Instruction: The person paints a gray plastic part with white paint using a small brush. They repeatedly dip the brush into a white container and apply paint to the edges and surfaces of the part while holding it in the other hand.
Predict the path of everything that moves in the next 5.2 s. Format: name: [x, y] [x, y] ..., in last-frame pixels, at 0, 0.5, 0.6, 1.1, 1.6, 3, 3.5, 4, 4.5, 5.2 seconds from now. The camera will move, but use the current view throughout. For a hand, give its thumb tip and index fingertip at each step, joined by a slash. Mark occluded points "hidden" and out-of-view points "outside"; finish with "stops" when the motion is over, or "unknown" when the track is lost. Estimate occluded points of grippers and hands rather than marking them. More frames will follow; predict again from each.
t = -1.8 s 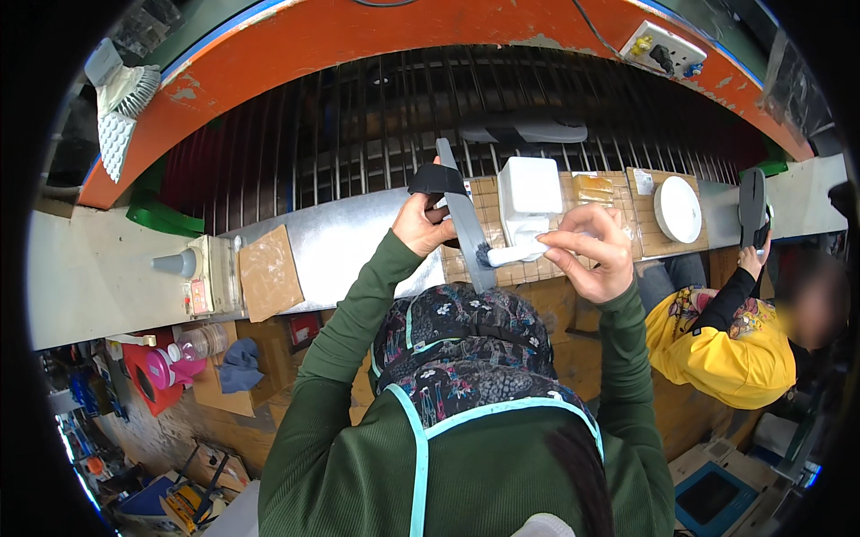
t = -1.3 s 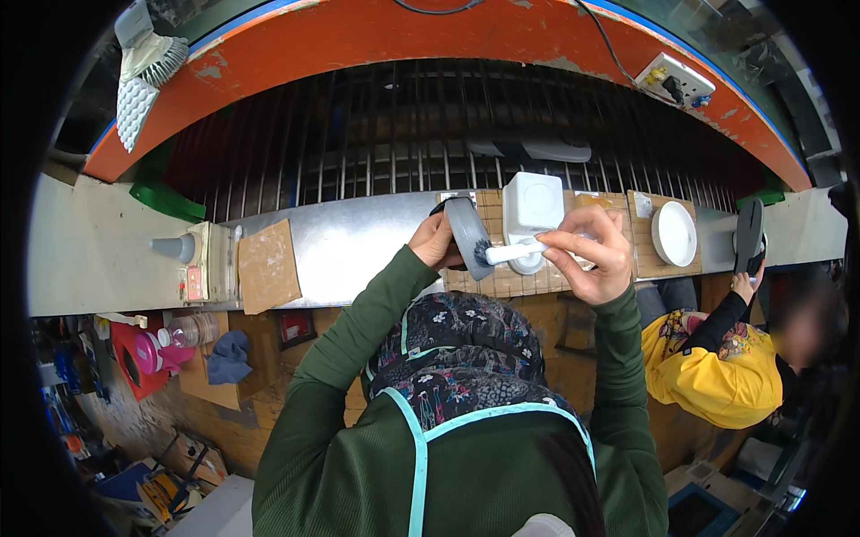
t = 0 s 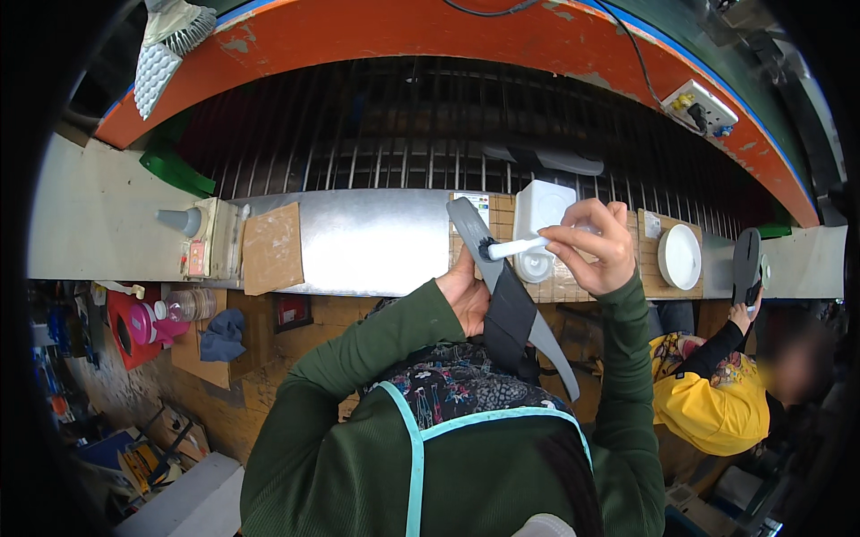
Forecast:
gray sandal with black strap: [511, 295] [513, 295] [513, 296] [513, 295] [499, 296] [459, 226] [418, 190] [419, 224] [428, 226] [499, 209]
small white brush: [524, 244] [535, 260] [534, 261] [548, 264] [534, 206] [598, 307] [537, 300] [554, 281] [544, 286] [551, 263]
left hand: [469, 230]/[525, 274] [467, 225]/[522, 282] [469, 226]/[526, 282] [489, 235]/[527, 265] [477, 241]/[498, 229] [366, 176]/[424, 170] [402, 214]/[386, 192] [386, 209]/[386, 197] [399, 217]/[399, 202] [486, 239]/[471, 223]
right hand: [554, 247]/[549, 232] [561, 261]/[557, 246] [562, 263]/[559, 249] [565, 257]/[562, 242] [560, 224]/[560, 203] [567, 311]/[573, 261] [515, 313]/[529, 267] [553, 284]/[555, 282] [550, 288]/[547, 292] [554, 280]/[559, 264]

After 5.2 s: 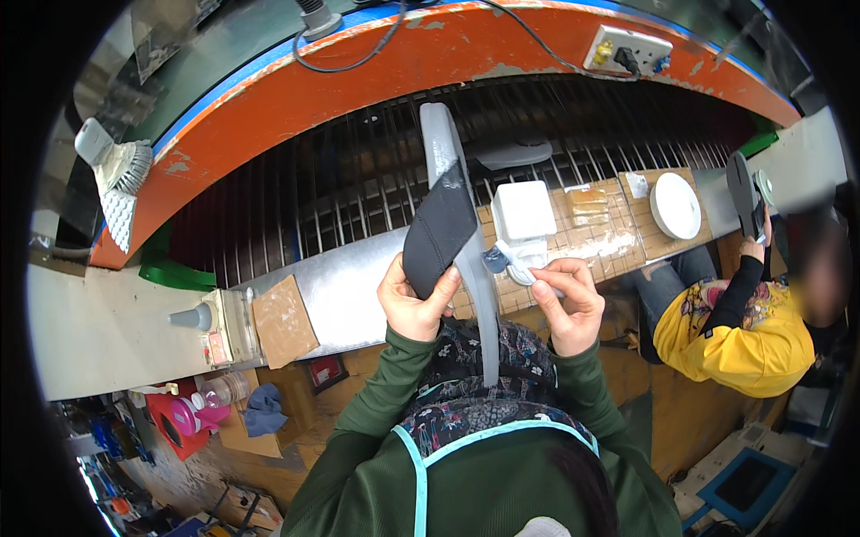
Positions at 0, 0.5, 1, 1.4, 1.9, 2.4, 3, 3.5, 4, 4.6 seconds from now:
gray sandal with black strap: [457, 235] [472, 241] [476, 242] [477, 243] [470, 248] [466, 241] [461, 235] [453, 222] stops
small white brush: [524, 270] [518, 229] [535, 196] [532, 209] [530, 219] [522, 235] [518, 249] [511, 258] [504, 276] [507, 268]
left hand: [453, 268]/[436, 257] [467, 277]/[450, 262] [467, 278]/[450, 266] [469, 281]/[451, 268] [462, 284]/[446, 266] [456, 276]/[439, 262] [451, 271]/[433, 251] [443, 252]/[422, 243] [435, 244]/[417, 230] [436, 247]/[418, 235]
right hand: [532, 285]/[533, 268] [531, 246]/[533, 231] [549, 216]/[557, 196] [549, 223]/[552, 204] [552, 231]/[552, 211] [550, 239]/[548, 222] [540, 253]/[537, 235] [534, 260]/[532, 244] [528, 275]/[524, 259] [535, 271]/[532, 254]

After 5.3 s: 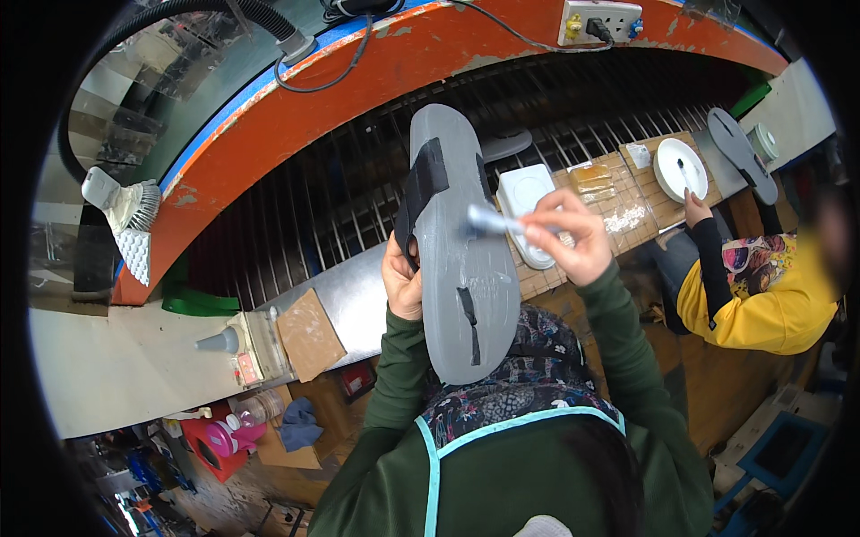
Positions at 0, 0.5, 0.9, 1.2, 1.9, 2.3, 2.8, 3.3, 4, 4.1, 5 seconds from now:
gray sandal with black strap: [456, 242] [431, 244] [430, 220] [439, 215] [446, 212] [446, 211] [437, 211] [433, 217] [449, 236] [452, 237] [486, 252]
small white brush: [513, 224] [519, 280] [535, 289] [536, 269] [528, 241] [529, 245] [530, 260] [526, 270] [523, 268] [522, 265] [508, 255]
left hand: [433, 259]/[416, 214] [412, 255]/[393, 226] [452, 250]/[411, 233] [469, 253]/[427, 238] [473, 256]/[432, 234] [472, 248]/[431, 226] [458, 241]/[420, 221] [447, 234]/[413, 216] [442, 229]/[430, 228] [444, 228]/[436, 229] [455, 235]/[471, 247]
right hand: [525, 244]/[519, 230] [532, 281]/[524, 269] [548, 299]/[542, 285] [549, 279]/[547, 266] [548, 250]/[544, 233] [553, 252]/[547, 238] [548, 266]/[545, 252] [547, 275]/[542, 261] [544, 275]/[539, 258] [543, 272]/[537, 256] [535, 254]/[519, 241]

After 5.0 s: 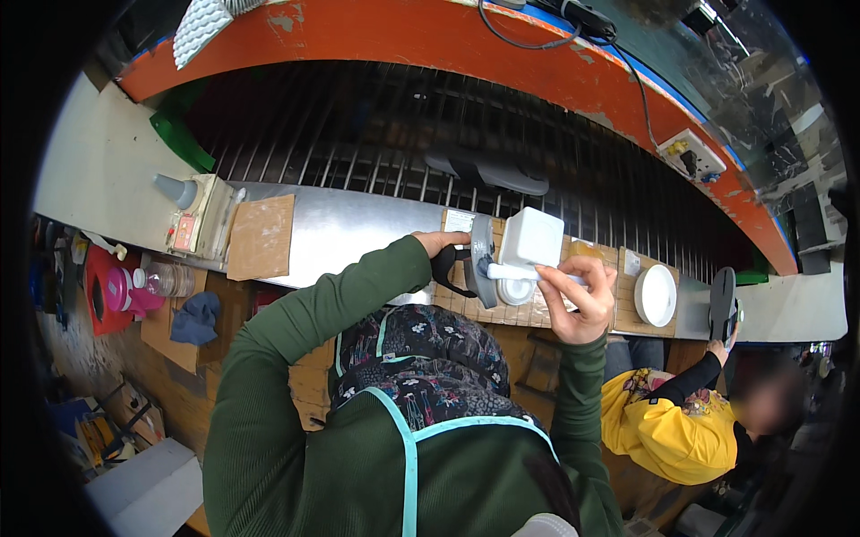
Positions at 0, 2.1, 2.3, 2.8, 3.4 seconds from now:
gray sandal with black strap: [478, 260] [444, 225] [445, 208] [469, 235] [444, 202]
small white brush: [521, 273] [537, 240] [504, 268] [544, 216] [493, 282]
left hand: [464, 230]/[467, 248] [409, 218]/[440, 212] [393, 215]/[423, 198] [441, 210]/[466, 221] [439, 191]/[423, 179]
right hand: [541, 285]/[541, 267] [526, 274]/[533, 258] [518, 288]/[519, 273] [550, 235]/[558, 223] [504, 295]/[505, 286]

